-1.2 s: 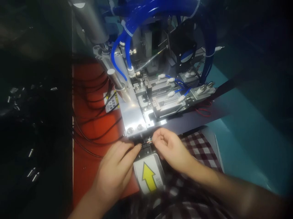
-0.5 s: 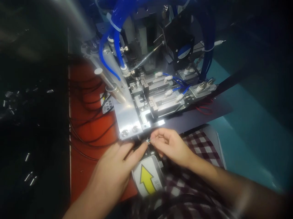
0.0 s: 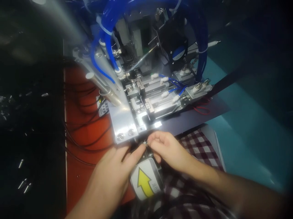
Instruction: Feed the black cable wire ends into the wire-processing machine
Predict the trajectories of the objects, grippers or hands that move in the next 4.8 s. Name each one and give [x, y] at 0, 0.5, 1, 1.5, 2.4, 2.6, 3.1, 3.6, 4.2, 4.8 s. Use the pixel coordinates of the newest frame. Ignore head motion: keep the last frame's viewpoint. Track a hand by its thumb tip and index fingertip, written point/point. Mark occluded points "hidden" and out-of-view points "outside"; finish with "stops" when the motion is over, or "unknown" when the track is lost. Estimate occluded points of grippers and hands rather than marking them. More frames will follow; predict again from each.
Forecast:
black cable with thin wire ends: [146, 144] [144, 145] [144, 146] [144, 146] [143, 146] [144, 146] [144, 146] [144, 144] [142, 147] [140, 148]
left hand: [125, 161]/[143, 146] [125, 159]/[141, 148] [126, 159]/[142, 148] [126, 159]/[142, 149] [126, 160]/[141, 148] [126, 159]/[141, 148] [126, 159]/[140, 149] [125, 160]/[141, 147] [125, 159]/[137, 152] [124, 159]/[137, 153]
right hand: [150, 145]/[149, 147] [146, 141]/[148, 144] stops

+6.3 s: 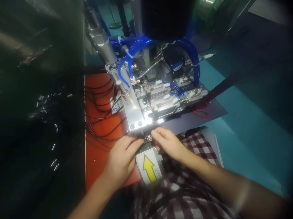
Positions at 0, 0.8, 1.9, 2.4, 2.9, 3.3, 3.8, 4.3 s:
left hand: [135, 146]/[144, 142] [135, 146]/[148, 138] [134, 146]/[143, 140] stops
right hand: [151, 132]/[156, 142] [156, 132]/[155, 140] [154, 138]/[155, 139] [152, 136]/[154, 139] [153, 138]/[154, 140] [154, 137]/[154, 139] [154, 137]/[154, 140] [150, 135]/[153, 139]

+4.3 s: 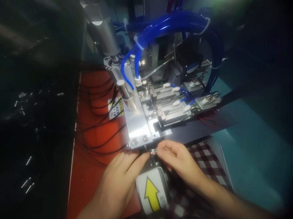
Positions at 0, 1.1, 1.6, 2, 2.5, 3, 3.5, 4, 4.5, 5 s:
left hand: [134, 166]/[148, 155] [135, 164]/[144, 155] [135, 164]/[145, 156] [135, 165]/[147, 157] [135, 165]/[147, 157] [134, 173]/[150, 161] [139, 172]/[151, 158] [142, 174]/[152, 159] [136, 177]/[147, 161] [138, 165]/[145, 156]
right hand: [155, 151]/[159, 155] [158, 151]/[160, 157] [157, 156]/[158, 156] [156, 149]/[157, 154] [156, 149]/[159, 158] [160, 146]/[161, 158] [166, 143]/[163, 151] [165, 148]/[165, 159] [157, 148]/[160, 157] [161, 146]/[160, 153]

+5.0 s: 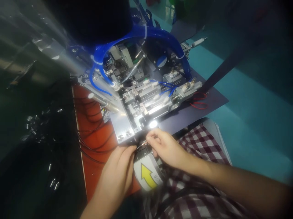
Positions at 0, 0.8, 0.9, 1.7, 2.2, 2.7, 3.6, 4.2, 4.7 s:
black cable with thin wire ends: [141, 145] [141, 145] [140, 146] [144, 143] [144, 141] [143, 146] [140, 159] [139, 160] [139, 163]
left hand: [131, 156]/[136, 148] [134, 155]/[138, 150] [134, 155]/[137, 150] [135, 152]/[140, 144] [134, 150]/[138, 141] [135, 156]/[138, 152] [140, 162]/[142, 167] [139, 162]/[139, 168] [138, 164]/[138, 169]
right hand: [149, 137]/[149, 143] [149, 139]/[150, 143] [146, 143]/[147, 143] [154, 137]/[151, 139] [147, 137]/[153, 146] [153, 136]/[150, 145] [143, 158]/[143, 161] [144, 150]/[142, 154] [145, 163]/[147, 172]

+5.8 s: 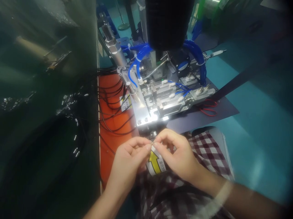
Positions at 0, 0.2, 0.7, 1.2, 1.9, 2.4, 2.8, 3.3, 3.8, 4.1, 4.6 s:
black cable with thin wire ends: [152, 144] [152, 143] [152, 145] [152, 141] [154, 140] [156, 137] [152, 134] stops
left hand: [153, 144]/[150, 147] [153, 144]/[149, 147] [153, 144]/[150, 148] [154, 142]/[151, 148] [154, 141]/[152, 147] [155, 139]/[154, 139] [147, 139]/[151, 137] [146, 140]/[152, 137] [142, 140]/[150, 136] stops
right hand: [155, 143]/[156, 148] [158, 144]/[158, 146] [154, 143]/[156, 148] [154, 140]/[154, 141] [155, 139]/[157, 144] [157, 135]/[159, 140] [157, 129]/[159, 134] [157, 133]/[159, 135] [158, 133]/[158, 135] [158, 133]/[159, 135] [160, 134]/[160, 133]

